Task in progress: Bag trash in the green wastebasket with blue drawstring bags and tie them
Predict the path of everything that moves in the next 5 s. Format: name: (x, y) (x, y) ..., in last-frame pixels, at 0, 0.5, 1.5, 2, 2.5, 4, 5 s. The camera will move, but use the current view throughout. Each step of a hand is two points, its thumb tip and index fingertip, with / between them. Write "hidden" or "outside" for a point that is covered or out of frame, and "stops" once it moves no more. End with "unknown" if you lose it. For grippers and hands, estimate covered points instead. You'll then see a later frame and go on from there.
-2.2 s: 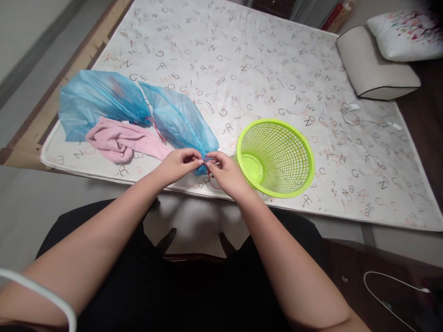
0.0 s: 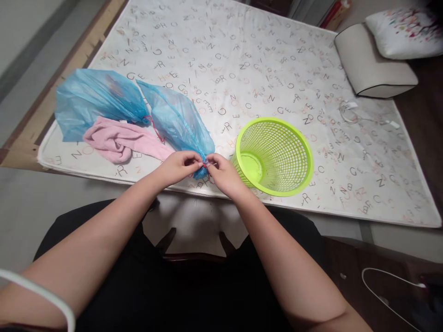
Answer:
smaller blue drawstring trash bag: (176, 121) (178, 122) (178, 122) (178, 122) (179, 123) (182, 123) (185, 131)
left hand: (204, 165)/(202, 167) (205, 166)/(203, 167) (206, 164)/(203, 167) (205, 165)/(202, 168) (206, 167)/(202, 169) (185, 165)/(179, 166) (176, 141)/(174, 142)
right hand: (206, 164)/(203, 161) (205, 164)/(203, 162) (204, 166)/(203, 163) (204, 166)/(202, 163) (205, 168)/(203, 164) (226, 151)/(226, 154) (214, 158)/(215, 151)

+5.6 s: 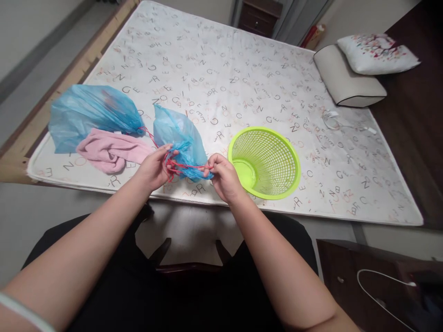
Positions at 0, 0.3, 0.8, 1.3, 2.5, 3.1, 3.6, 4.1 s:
left hand: (174, 147)/(172, 147) (169, 144)/(167, 141) (174, 146)/(173, 145) (187, 172)/(184, 159) (192, 168)/(194, 157) (190, 155)/(190, 159) (194, 163)/(198, 167) (196, 169)/(194, 164)
right hand: (211, 170)/(212, 167) (203, 172)/(204, 173) (218, 152)/(220, 155) (239, 146)/(234, 152) (205, 168)/(201, 152) (196, 171)/(199, 168) (193, 175)/(194, 176) (221, 155)/(225, 158)

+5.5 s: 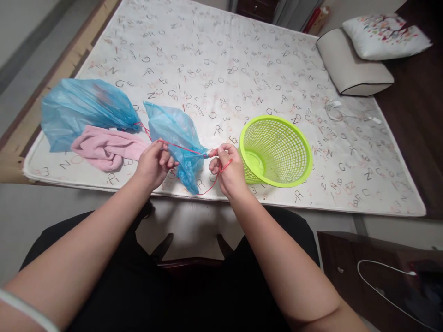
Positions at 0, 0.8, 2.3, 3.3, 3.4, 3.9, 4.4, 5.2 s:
smaller blue drawstring trash bag: (176, 139) (179, 140) (176, 140) (177, 142) (179, 143) (180, 150) (185, 147) (192, 151)
left hand: (166, 137)/(164, 150) (122, 120)/(160, 122) (188, 168)/(185, 161) (198, 174)/(193, 165) (192, 169)/(188, 165) (161, 144)/(157, 137) (135, 134)/(126, 125) (173, 143)/(168, 143)
right hand: (218, 144)/(221, 150) (223, 146)/(225, 151) (199, 167)/(200, 165) (199, 158)/(205, 157) (204, 155)/(208, 154) (223, 160)/(219, 155) (227, 148)/(231, 142) (194, 158)/(196, 163)

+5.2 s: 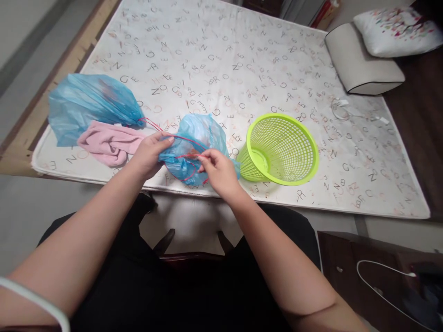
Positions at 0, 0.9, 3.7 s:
left hand: (178, 140)/(173, 139) (156, 132)/(146, 138) unknown
right hand: (199, 155)/(200, 160) (267, 132)/(264, 141) (216, 158)/(217, 135)

